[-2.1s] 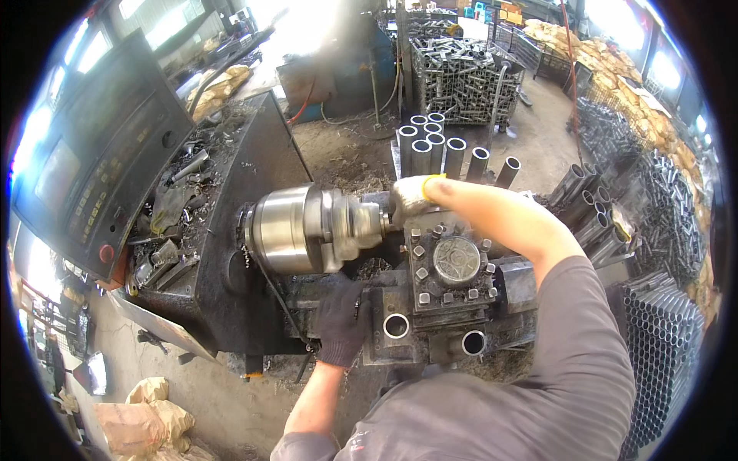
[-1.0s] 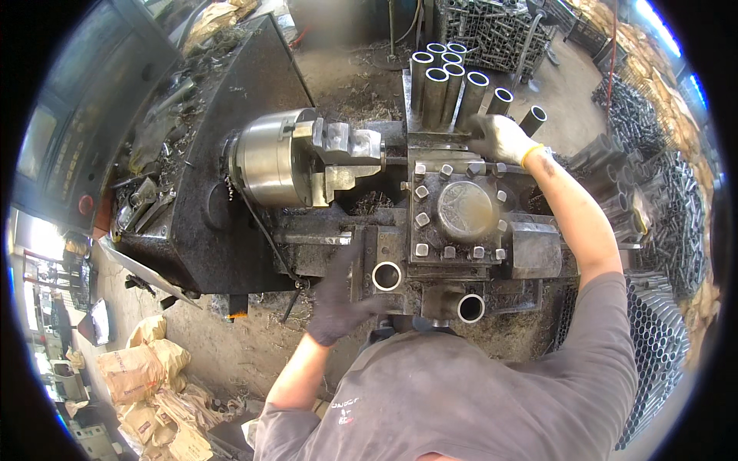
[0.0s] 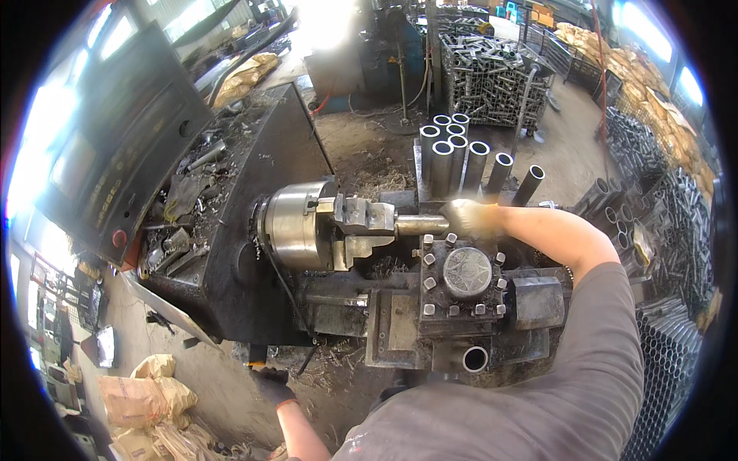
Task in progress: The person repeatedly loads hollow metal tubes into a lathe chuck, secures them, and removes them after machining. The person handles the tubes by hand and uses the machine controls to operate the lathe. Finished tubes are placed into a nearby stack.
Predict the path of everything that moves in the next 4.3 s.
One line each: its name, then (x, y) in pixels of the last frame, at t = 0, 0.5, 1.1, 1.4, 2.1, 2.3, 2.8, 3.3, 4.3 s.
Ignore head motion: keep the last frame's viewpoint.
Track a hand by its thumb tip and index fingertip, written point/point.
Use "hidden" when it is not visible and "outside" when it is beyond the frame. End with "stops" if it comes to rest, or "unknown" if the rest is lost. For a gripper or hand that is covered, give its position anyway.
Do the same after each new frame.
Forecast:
hollow steel tube: hidden hidden (560, 193) (568, 295) (371, 432) outside outside outside hidden
hollow steel tube: (420, 225) (401, 221) (401, 221) (401, 221) hidden hidden hidden hidden hidden
left hand: (250, 368)/(265, 369) (246, 362)/(257, 368) (158, 202)/(135, 188) (261, 299)/(249, 274) outside outside outside outside outside
right hand: (448, 234)/(446, 222) (465, 226)/(466, 223) (547, 210)/(548, 203) (549, 322)/(537, 321) (376, 454)/(365, 447) outside outside unknown

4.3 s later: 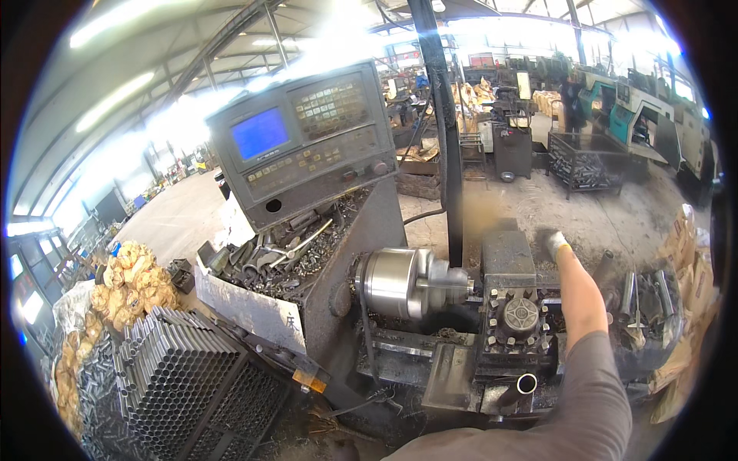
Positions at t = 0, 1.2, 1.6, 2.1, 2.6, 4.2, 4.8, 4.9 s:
hollow steel tube: (518, 390) (518, 390) (518, 390) (507, 361) (486, 291) (467, 285) hidden hidden
hollow steel tube: (470, 284) (590, 267) (592, 433) hidden hidden hidden hidden hidden
steel plug gauge with wide head: (605, 320) (605, 320) (605, 320) (605, 320) hidden (621, 307) outside outside
left hand: (344, 431)/(340, 432) (466, 287)/(465, 277) (500, 233)/(503, 240) (449, 282)/(445, 265) (304, 394)/(302, 393) (394, 358)/(387, 349) unknown
right hand: (527, 252)/(526, 246) (582, 300)/(586, 282) (603, 422)/(613, 416) (520, 370)/(519, 346) (510, 306)/(507, 298) (582, 336)/(581, 327) outside outside

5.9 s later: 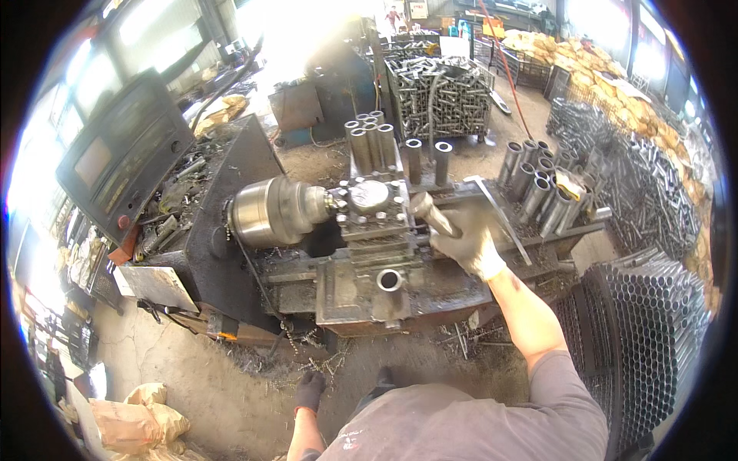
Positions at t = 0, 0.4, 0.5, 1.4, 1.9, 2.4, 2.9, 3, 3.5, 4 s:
steel plug gauge with wide head: (436, 217) (354, 159) (356, 164) (356, 172) (358, 174) (363, 166) (373, 180) (367, 191) (360, 199) (369, 192)
tangle of metal shavings: (338, 203) (338, 203) (338, 203) (340, 203) (316, 123) hidden hidden hidden hidden hidden
left hand: (316, 374)/(319, 371) (235, 360)/(237, 362) (227, 356)/(227, 358) (344, 224)/(358, 221) (339, 149)/(321, 149) (347, 202)/(350, 189) (332, 212)/(336, 199) (336, 212)/(341, 198) (338, 206)/(335, 204) (333, 208)/(337, 194)
right hand: (435, 237)/(435, 223) (362, 180)/(366, 180) (362, 185)/(366, 181) (363, 204)/(363, 193) (362, 208)/(361, 195) (364, 200)/(362, 193) (384, 195)/(380, 189) (375, 207)/(374, 199) (373, 214)/(363, 207) (382, 208)/(381, 210)

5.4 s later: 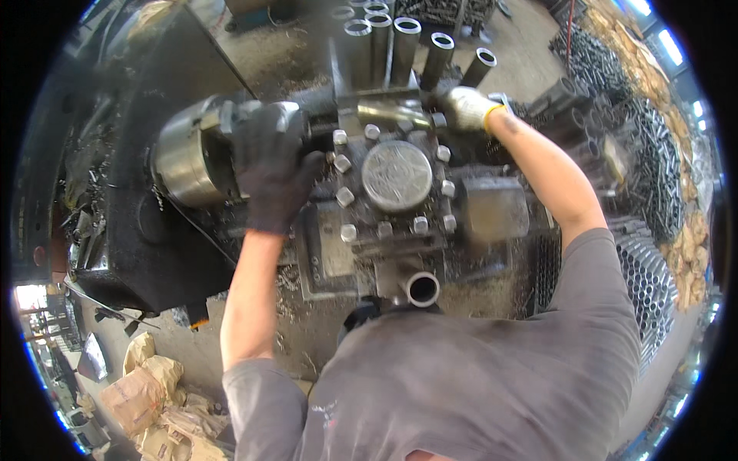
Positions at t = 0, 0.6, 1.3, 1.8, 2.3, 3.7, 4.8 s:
hollow steel tube: (393, 115) (393, 115) (393, 115) (393, 115) (407, 100) (322, 416) outside
hollow steel tube: (415, 286) (368, 235) (355, 126) (319, 125) (330, 109) hidden hidden
steel plug gauge with wide head: hidden hidden hidden hidden hidden (549, 124) outside
left hand: (312, 158)/(295, 127) (406, 283)/(386, 180) (195, 335)/(207, 330) (191, 333)/(206, 335) (138, 319)/(126, 323) (336, 408)/(339, 407) outside
right hand: (442, 124)/(442, 105) (445, 241)/(412, 182) (389, 138)/(383, 120) (315, 129)/(310, 109) (420, 109)/(423, 97) (536, 112)/(530, 104) outside

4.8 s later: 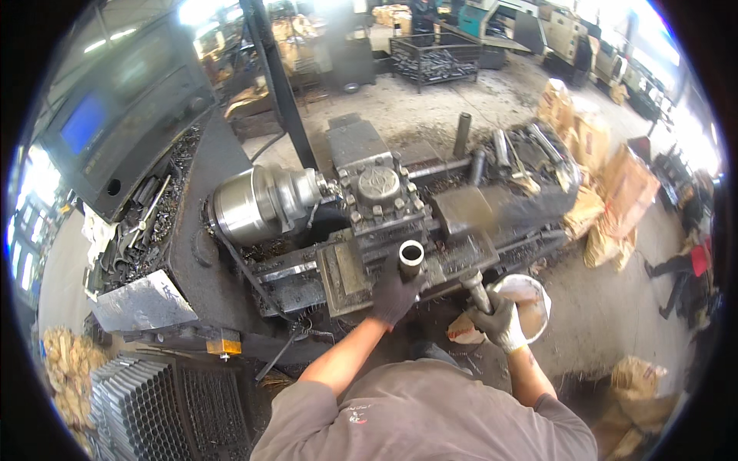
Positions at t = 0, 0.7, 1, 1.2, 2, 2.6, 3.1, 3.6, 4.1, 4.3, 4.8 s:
steel plug gauge with wide head: (480, 294) (467, 220) (468, 213) (477, 206) (350, 169) (337, 196) (336, 191) (335, 192) (338, 190) (339, 190) (360, 184)
tangle of metal shavings: (333, 190) (318, 189) (290, 45) hidden hidden hidden hidden hidden hidden hidden hidden
left hand: (423, 277)/(406, 254) (327, 193)/(325, 194) (330, 60)/(303, 59) (342, 120)/(326, 106) (290, 192)/(280, 174) (295, 202)/(280, 165) (284, 156)/(271, 175) stops
right hand: (470, 313)/(476, 310) (464, 239)/(462, 237) (463, 230)/(460, 230) (469, 221)/(467, 220) (365, 173)/(363, 168) (352, 194)/(342, 192) (349, 197)/(340, 191) (344, 198)/(334, 190) (347, 197)/(334, 188) (350, 197)/(337, 190) (375, 184)/(361, 181)

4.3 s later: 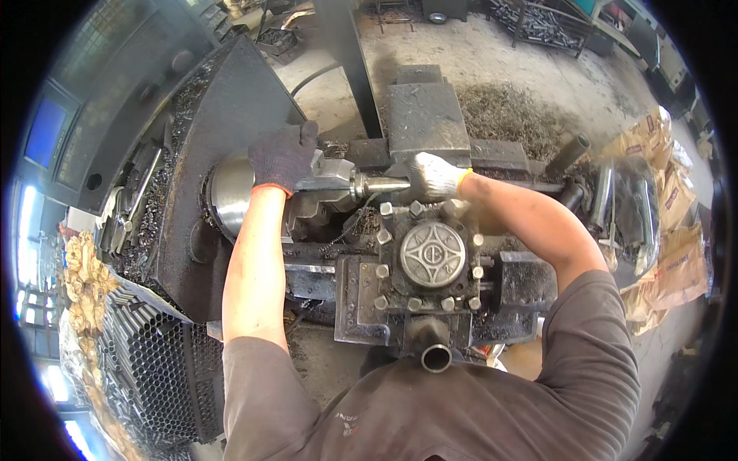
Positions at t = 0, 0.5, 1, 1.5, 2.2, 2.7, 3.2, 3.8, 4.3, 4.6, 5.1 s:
steel plug gauge with wide head: (386, 184) (416, 184) (433, 140) (419, 165) (381, 188) (381, 187) (378, 186) (553, 187) (579, 242) hidden hidden
left hand: (310, 123)/(295, 142) (314, 122)/(299, 142) (307, 125)/(295, 141) (366, 218)/(358, 191) (306, 130)/(293, 143) (305, 128)/(294, 141) (306, 127)/(295, 140) (315, 139)/(305, 125) (229, 340)/(224, 337) (230, 338)/(229, 333) (353, 222)/(342, 183)
right hand: (397, 200)/(385, 181) (436, 193)/(419, 179) (454, 156)/(449, 149) (436, 183)/(432, 171) (395, 206)/(394, 188) (394, 201)/(394, 187) (396, 198)/(395, 187) (542, 203)/(547, 197) (570, 232)/(568, 226) (433, 187)/(425, 178) (381, 197)/(363, 167)

